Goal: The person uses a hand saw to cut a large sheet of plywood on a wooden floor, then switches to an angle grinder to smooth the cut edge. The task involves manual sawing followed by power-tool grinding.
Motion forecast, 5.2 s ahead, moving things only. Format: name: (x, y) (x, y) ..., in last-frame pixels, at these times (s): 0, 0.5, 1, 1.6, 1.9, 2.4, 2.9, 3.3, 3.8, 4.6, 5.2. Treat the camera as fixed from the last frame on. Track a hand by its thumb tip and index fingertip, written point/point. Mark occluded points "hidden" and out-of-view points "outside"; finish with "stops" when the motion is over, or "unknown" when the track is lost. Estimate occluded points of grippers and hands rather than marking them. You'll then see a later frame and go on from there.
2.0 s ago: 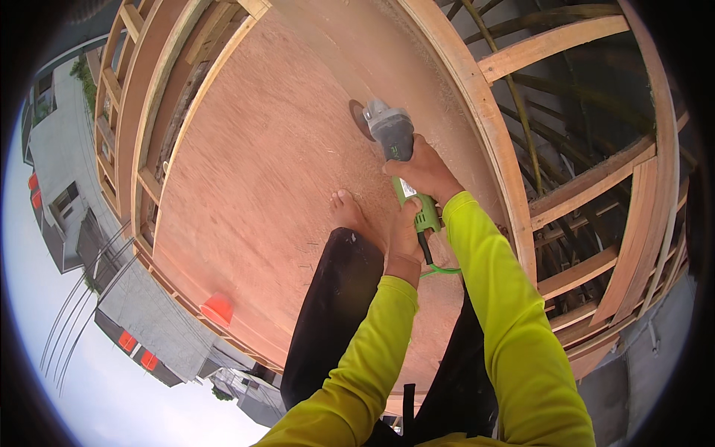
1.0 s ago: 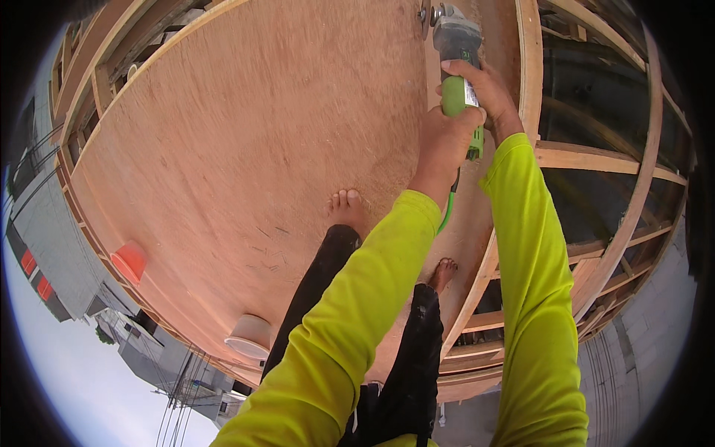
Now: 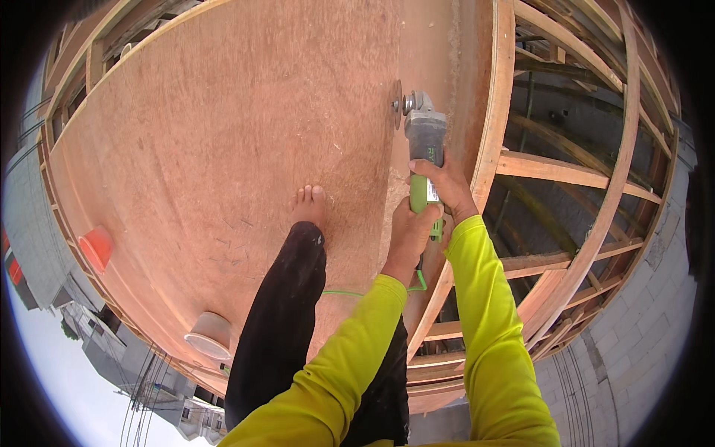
green and grey corded angle grinder: (426, 156) (436, 60) (437, 37) (437, 34) (439, 43) (434, 69) (429, 123) (421, 180) (418, 215) (425, 184) (426, 144)
left hand: (437, 204)/(434, 197) (454, 103)/(451, 104) (459, 73)/(457, 76) (462, 71)/(457, 76) (462, 80)/(456, 84) (454, 112)/(449, 114) (445, 169)/(442, 166) (431, 226)/(428, 219) (426, 259)/(423, 248) (434, 232)/(431, 221) (440, 193)/(436, 186)
right hand: (412, 160)/(419, 150) (419, 59)/(430, 59) (426, 34)/(434, 43) (428, 32)/(434, 42) (429, 41)/(435, 51) (424, 68)/(432, 73) (418, 122)/(427, 119) (408, 182)/(418, 171) (404, 220)/(414, 203) (412, 186)/(420, 174) (412, 148)/(421, 138)

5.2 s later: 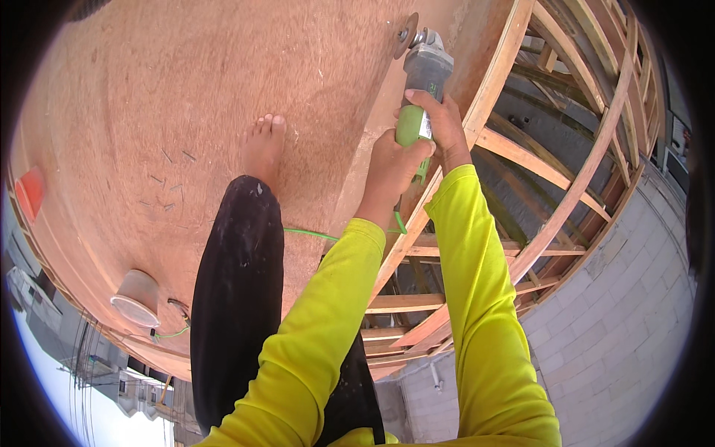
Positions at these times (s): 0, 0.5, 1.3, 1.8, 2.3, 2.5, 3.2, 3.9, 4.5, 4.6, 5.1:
green and grey corded angle grinder: (422, 93) (391, 159) (341, 251) (351, 237) (350, 245) (344, 256) (332, 282) (350, 247) (346, 254) (347, 253) (344, 260)
left hand: (430, 144)/(422, 139) (394, 205)/(390, 198) (339, 289)/(338, 279) (352, 277)/(349, 265) (351, 285)/(351, 274) (345, 293)/(345, 281) (334, 316)/(334, 308) (351, 285)/(349, 274) (348, 290)/(347, 279) (349, 290)/(348, 279) (344, 296)/(344, 286)
right hand: (407, 92)/(414, 88) (377, 158)/(384, 149) (331, 256)/(348, 234) (338, 245)/(350, 227) (339, 250)/(346, 234) (333, 261)/(344, 244) (324, 290)/(337, 270) (339, 252)/(347, 234) (336, 257)/(343, 243) (336, 257)/(342, 243) (333, 264)/(339, 250)

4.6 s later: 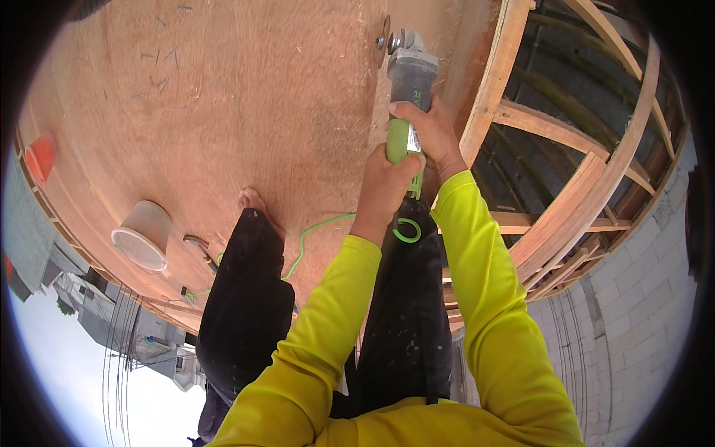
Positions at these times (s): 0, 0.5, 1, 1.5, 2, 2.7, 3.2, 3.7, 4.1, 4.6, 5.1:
green and grey corded angle grinder: (409, 103) (405, 117) (393, 181) (398, 133) (400, 126) (383, 187) (384, 165) (385, 153) (376, 168) (380, 155) (382, 155)
left hand: (418, 159)/(414, 150) (410, 172)/(408, 162) (398, 229)/(396, 218) (406, 184)/(402, 177) (408, 177)/(407, 170) (385, 239)/(387, 230) (386, 216)/(388, 211) (391, 206)/(395, 207) (378, 221)/(380, 214) (384, 207)/(387, 204) (383, 206)/(387, 201)
right hand: (392, 104)/(399, 97) (389, 121)/(396, 112) (379, 187)/(392, 168) (377, 136)/(402, 115) (380, 124)/(398, 115) (371, 196)/(392, 178) (372, 171)/(392, 156) (368, 164)/(390, 144) (367, 175)/(388, 157) (367, 161)/(389, 143) (370, 160)/(389, 145)

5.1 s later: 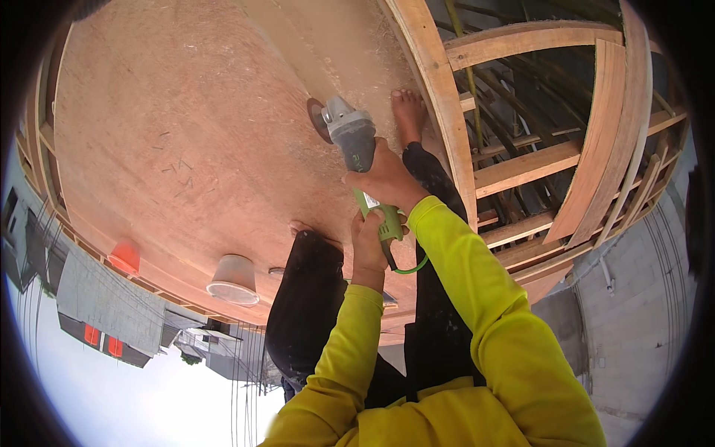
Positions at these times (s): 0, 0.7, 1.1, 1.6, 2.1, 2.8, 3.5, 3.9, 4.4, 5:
green and grey corded angle grinder: (361, 163) (369, 156) (359, 121) (356, 122) (371, 146) (389, 173) (418, 185) (421, 189) (401, 154) (378, 131)
left hand: (376, 209)/(386, 199) (390, 198)/(398, 191) (383, 167)/(387, 159) (382, 165)/(389, 158) (394, 189)/(397, 180) (405, 216)/(408, 206) (398, 216)/(412, 204) (376, 269)/(374, 267) (384, 288)/(382, 288) (416, 259)/(412, 261)
right hand: (348, 176)/(372, 146) (354, 169)/(377, 133) (343, 134)/(357, 118) (341, 133)/(356, 119) (358, 156)/(370, 132) (378, 180)/(387, 160) (404, 196)/(408, 174) (413, 196)/(422, 166) (386, 162)/(390, 143) (361, 141)/(369, 124)

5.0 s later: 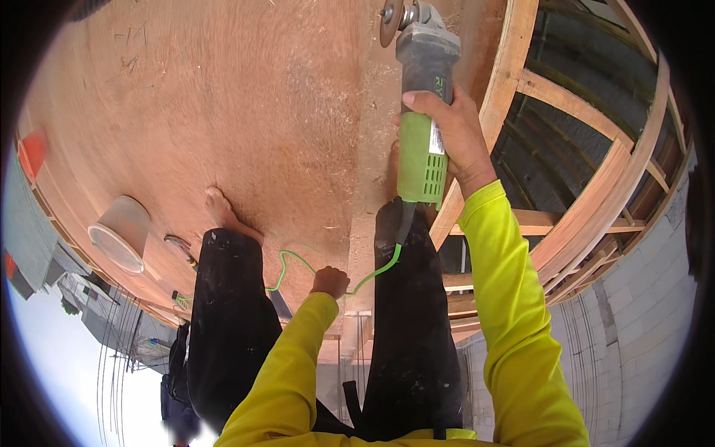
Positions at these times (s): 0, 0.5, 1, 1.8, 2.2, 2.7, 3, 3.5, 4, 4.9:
green and grey corded angle grinder: (426, 97) (415, 87) (413, 78) (408, 96) (405, 110) (404, 127) (401, 135) (400, 147) (396, 163) (392, 187)
left hand: (345, 282)/(338, 282) (359, 148)/(384, 153) (431, 119)/(429, 128) (423, 146)/(424, 148) (415, 161)/(417, 157) (410, 178)/(413, 172) (407, 185)/(410, 180) (404, 198)/(407, 190) (400, 211)/(403, 202) (394, 233)/(398, 222)
right hand: (405, 95)/(412, 87) (395, 79)/(405, 74) (392, 71)/(403, 69) (386, 96)/(401, 87) (383, 112)/(400, 101) (382, 130)/(398, 115) (380, 140)/(396, 122) (378, 155)/(394, 135) (376, 169)/(393, 150) (375, 192)/(390, 170)

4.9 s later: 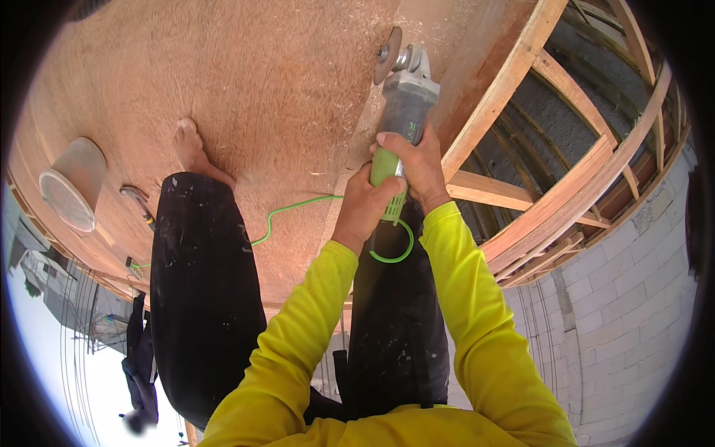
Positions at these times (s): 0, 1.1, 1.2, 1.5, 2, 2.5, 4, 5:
green and grey corded angle grinder: (399, 132) (392, 153) (392, 153) (390, 154) (371, 191) (396, 164) (387, 140) (376, 165)
left hand: (397, 180)/(398, 171) (390, 198)/(390, 190) (390, 198)/(390, 190) (388, 200)/(389, 191) (371, 233)/(373, 225) (390, 210)/(388, 200) (383, 184)/(385, 177) (373, 209)/(375, 199)
right hand: (382, 133)/(395, 116) (374, 156)/(387, 138) (374, 156)/(387, 138) (372, 158)/(386, 139) (357, 196)/(373, 173) (385, 160)/(394, 140) (370, 146)/(384, 126) (360, 171)/(374, 152)

